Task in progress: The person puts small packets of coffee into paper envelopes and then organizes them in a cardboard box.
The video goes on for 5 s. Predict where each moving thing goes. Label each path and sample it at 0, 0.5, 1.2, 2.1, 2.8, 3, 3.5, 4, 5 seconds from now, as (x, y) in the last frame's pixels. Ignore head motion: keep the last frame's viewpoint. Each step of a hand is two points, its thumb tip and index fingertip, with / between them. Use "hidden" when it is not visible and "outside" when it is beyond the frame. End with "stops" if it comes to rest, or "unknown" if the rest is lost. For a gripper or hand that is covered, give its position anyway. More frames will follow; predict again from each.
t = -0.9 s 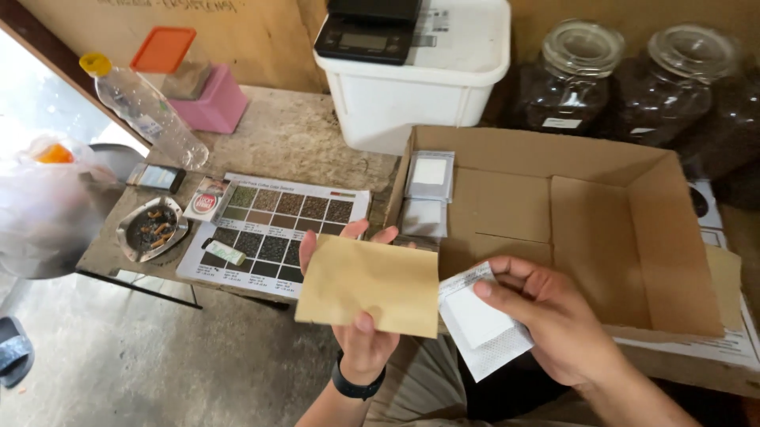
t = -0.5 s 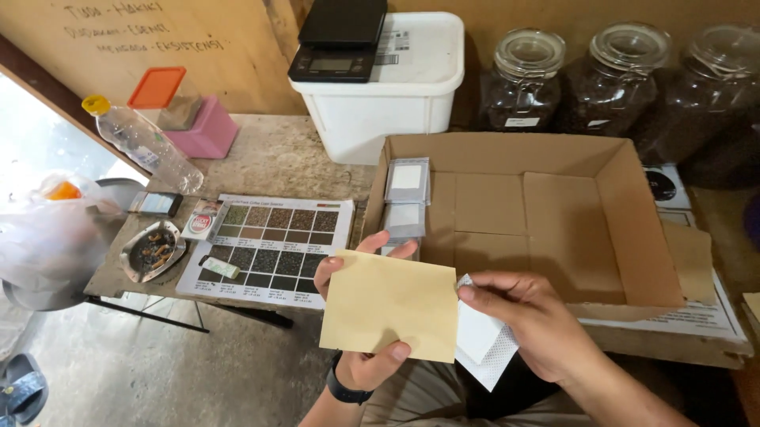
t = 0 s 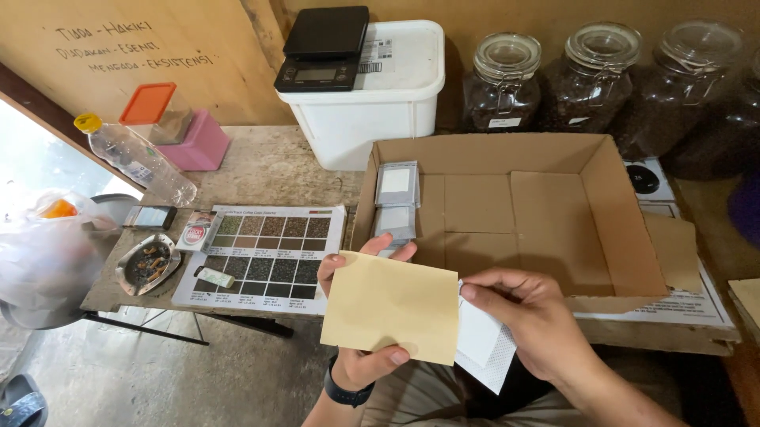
tan paper envelope: (391, 307) (397, 314) (405, 315) (430, 306) (432, 318) (437, 330) (444, 333) (449, 331) (612, 416)
white coffee filter packet: (480, 337) (485, 344) (480, 327) (467, 355) hidden hidden hidden hidden hidden
left hand: (402, 350)/(348, 262) (403, 363)/(356, 264) (419, 358)/(364, 263) (401, 288)/(402, 238) (408, 307)/(409, 247) (426, 324)/(426, 252) (429, 323)/(436, 255) (433, 321)/(442, 257) (585, 402)/(596, 369)
right hand: (465, 293)/(456, 288) (466, 300)/(469, 301) (481, 300)/(478, 271) (492, 364)/(477, 343) (471, 371)/(475, 347) (466, 370)/(473, 328) (466, 374)/(474, 334) (482, 365)/(476, 346) outside/(619, 421)

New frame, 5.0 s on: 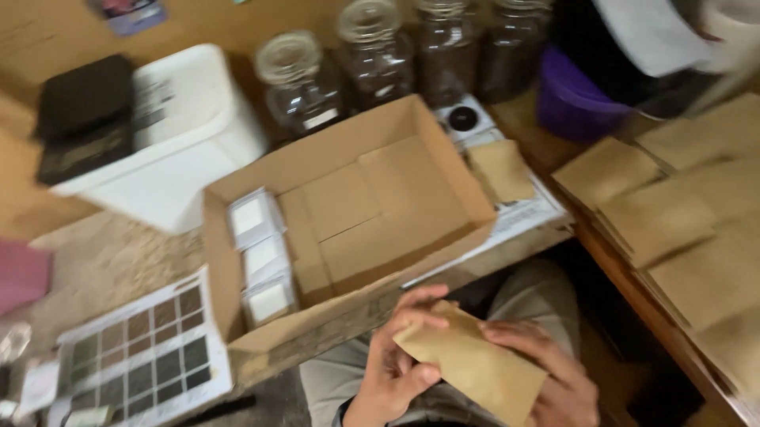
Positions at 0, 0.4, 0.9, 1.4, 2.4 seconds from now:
tan paper envelope: (473, 362) (583, 364) (693, 368) outside outside
left hand: (435, 370)/(447, 327) (563, 368)/(548, 361) (656, 375)/(628, 370) (702, 353)/(692, 356) (584, 211)/(580, 189)
right hand: (506, 394)/(493, 354) (626, 380)/(678, 378) (691, 398)/(695, 392) outside outside

